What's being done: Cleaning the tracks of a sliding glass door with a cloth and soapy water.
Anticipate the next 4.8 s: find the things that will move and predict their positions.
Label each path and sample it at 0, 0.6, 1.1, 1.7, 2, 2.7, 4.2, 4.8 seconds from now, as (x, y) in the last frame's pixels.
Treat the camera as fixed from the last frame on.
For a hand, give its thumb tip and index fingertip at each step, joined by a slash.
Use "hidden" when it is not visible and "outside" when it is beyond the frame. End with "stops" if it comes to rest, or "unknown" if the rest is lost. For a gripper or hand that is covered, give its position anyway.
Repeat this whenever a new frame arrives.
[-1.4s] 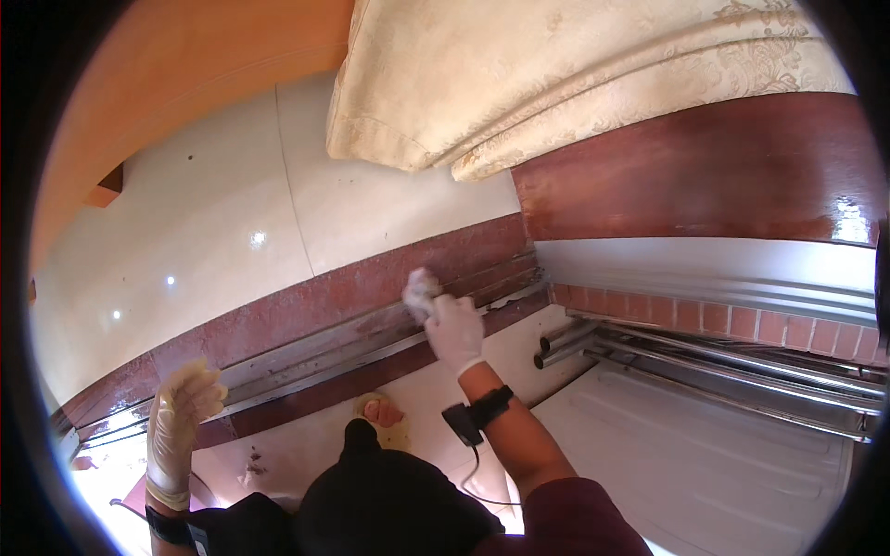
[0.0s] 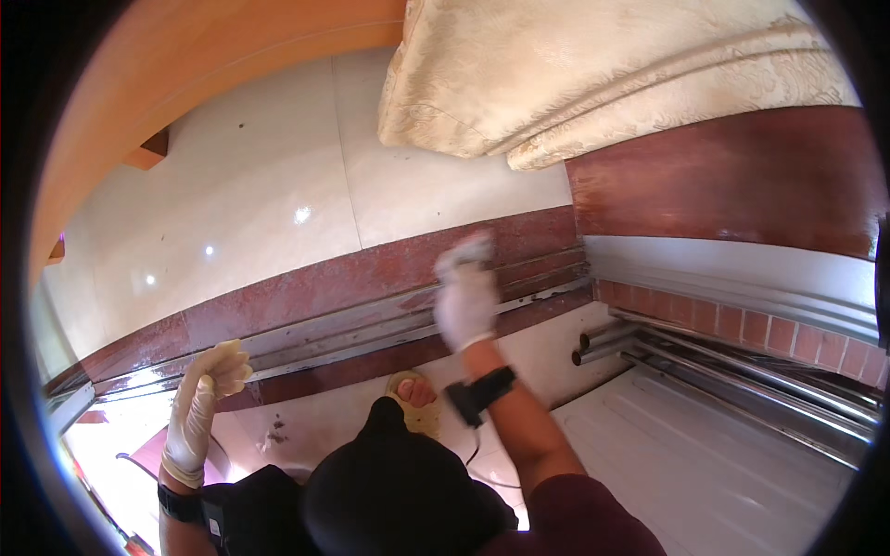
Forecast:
grey-white cleaning cloth: (464, 256) (565, 288) (582, 272) (583, 278) (572, 284) (575, 288) (553, 299) (525, 317)
left hand: (204, 381)/(231, 347) (208, 397)/(231, 357) (228, 396)/(246, 359) (245, 401)/(255, 363) (247, 402)/(256, 363) (248, 402)/(254, 363) (260, 396)/(263, 358) (258, 395)/(261, 354)
right hand: (453, 279)/(450, 269) (573, 293)/(565, 277) (573, 281)/(589, 265) (576, 275)/(587, 270) (543, 298)/(560, 280) (578, 275)/(595, 264) (574, 261)/(589, 264) (549, 284)/(562, 281)

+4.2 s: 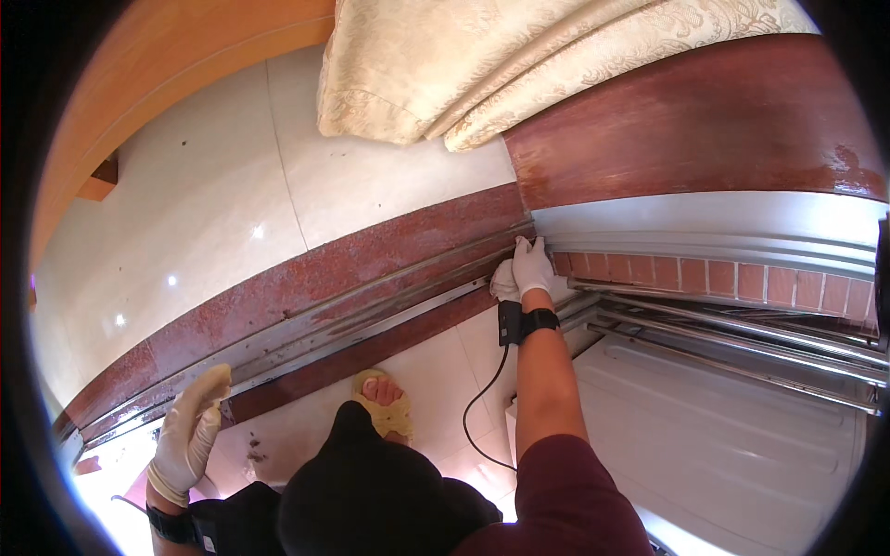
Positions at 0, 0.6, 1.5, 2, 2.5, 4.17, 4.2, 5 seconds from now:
grey-white cleaning cloth: (506, 278) (479, 300) (511, 253) (503, 279) (482, 266) (311, 357) (306, 358) (504, 256)
left hand: (217, 412)/(217, 374) (215, 411)/(215, 371) (217, 421)/(211, 379) (219, 425)/(213, 380) (218, 423)/(209, 378) (248, 480)/(217, 417) stops
right hand: (522, 237)/(538, 239) (498, 263)/(511, 258) (542, 223)/(544, 226) (482, 242)/(494, 237) (496, 239)/(508, 226) (337, 354)/(341, 347) (331, 357)/(332, 349) (498, 266)/(509, 263)

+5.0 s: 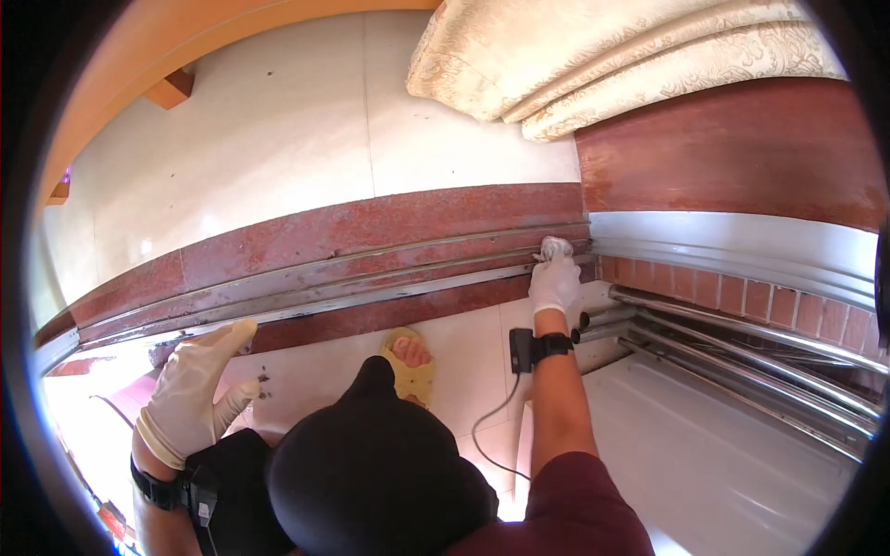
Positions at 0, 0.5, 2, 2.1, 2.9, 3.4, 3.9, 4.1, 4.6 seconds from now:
grey-white cleaning cloth: (555, 252) (530, 249) (592, 261) (593, 263) (494, 269) (386, 300) (311, 321) (343, 298) (455, 292)
lilac plastic basin: (122, 407) (122, 407) (122, 407) (122, 407) (122, 407) (122, 407) (122, 407) (122, 407) (117, 462)
left hand: (260, 392)/(243, 327) (251, 391)/(236, 324) (287, 352)/(275, 290) (286, 350)/(276, 287) (281, 349)/(273, 288) (98, 382)/(88, 345) (147, 494)/(127, 489) (158, 491)/(145, 494) (137, 462)/(133, 453)
right hand: (548, 260)/(559, 259) (523, 254)/(532, 253) (584, 264)/(592, 265) (580, 269)/(588, 270) (499, 281)/(508, 280) (398, 305)/(408, 299) (301, 289)/(299, 297) (331, 263)/(326, 277) (456, 245)/(446, 254)

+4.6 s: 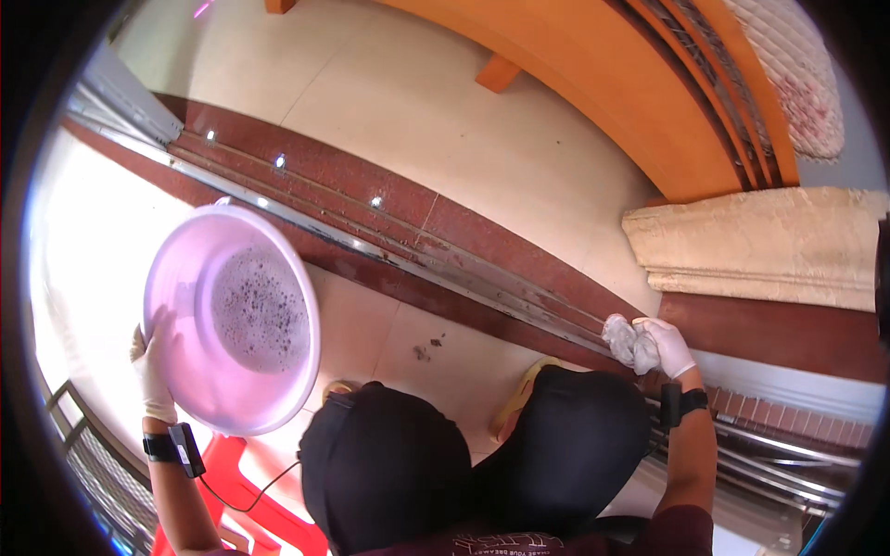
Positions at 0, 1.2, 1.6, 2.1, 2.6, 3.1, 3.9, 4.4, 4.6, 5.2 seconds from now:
grey-white cleaning cloth: (630, 345) (580, 292) (473, 247) (553, 263) (381, 203) (317, 170) (505, 278) (515, 235) (447, 204) (267, 197)
lilac plastic basin: (236, 317) (192, 303) (184, 311) (185, 311) (185, 307) (182, 294) (187, 297) (186, 299) (179, 296) (171, 310)
left hand: (163, 323)/(161, 308) (126, 403)/(130, 401) (122, 407)/(126, 405) (127, 422)/(130, 418) (136, 421)/(136, 415) (142, 408)/(141, 403) (140, 408)/(140, 401) (137, 408)/(137, 401) (143, 402)/(143, 396) (147, 396)/(147, 391)
right hand: (647, 322)/(634, 325) (565, 298)/(573, 291) (485, 247)/(487, 237) (546, 267)/(564, 246) (395, 205)/(384, 183) (319, 159)/(311, 147) (512, 285)/(507, 269) (496, 236)/(484, 227) (440, 175)/(422, 185) (263, 195)/(264, 184)

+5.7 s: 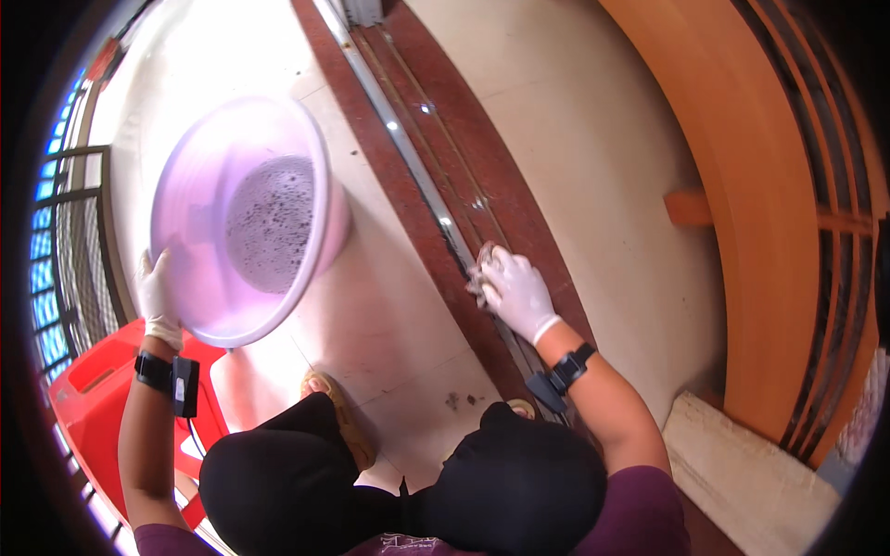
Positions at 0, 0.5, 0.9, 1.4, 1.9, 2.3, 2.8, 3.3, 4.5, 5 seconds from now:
grey-white cleaning cloth: (483, 275) (544, 395) (559, 425) (604, 425) (587, 476) (561, 457) (535, 414) (538, 398) (530, 337) (618, 373)
lilac plastic basin: (246, 220) (230, 207) (226, 199) (214, 193) (213, 190) (201, 189) (203, 196) (218, 207) (270, 211) (257, 197)
left hand: (165, 250)/(167, 240) (157, 238)/(161, 227) (156, 231)/(159, 224) (149, 228)/(154, 222) (154, 224)/(159, 225) (144, 225)/(149, 223) (148, 227)/(157, 226) (153, 234)/(163, 232) (178, 241)/(182, 225) (172, 235)/(179, 221)
right hand: (486, 288)/(485, 269) (547, 409)/(546, 391) (560, 435)/(560, 424) (618, 408)/(605, 395) (602, 463)/(593, 458) (578, 454)/(571, 460) (546, 411)/(550, 420) (541, 387)/(540, 380) (534, 311)/(526, 306) (637, 356)/(621, 347)

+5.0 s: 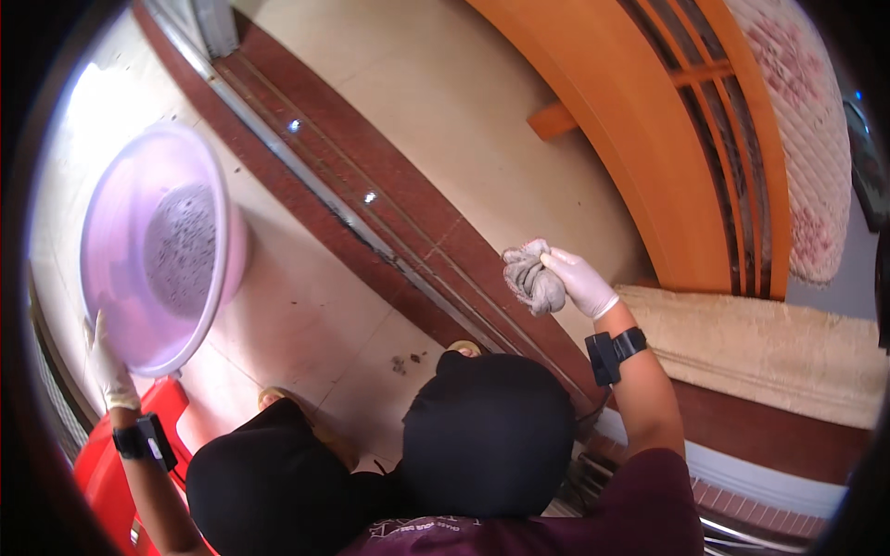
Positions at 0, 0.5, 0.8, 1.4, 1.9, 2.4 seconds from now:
grey-white cleaning cloth: (533, 278) (534, 348) (533, 345) (444, 256) (516, 296) (541, 360)
lilac plastic basin: (161, 250) (128, 263) (116, 268) (119, 267) (127, 272) (118, 268)
left hand: (100, 314)/(101, 301) (78, 322)/(82, 315) stops
right hand: (543, 255)/(525, 255) (551, 343)/(543, 337) (533, 351)/(556, 340) (444, 271)/(453, 253) (528, 285)/(508, 273) (532, 361)/(539, 365)

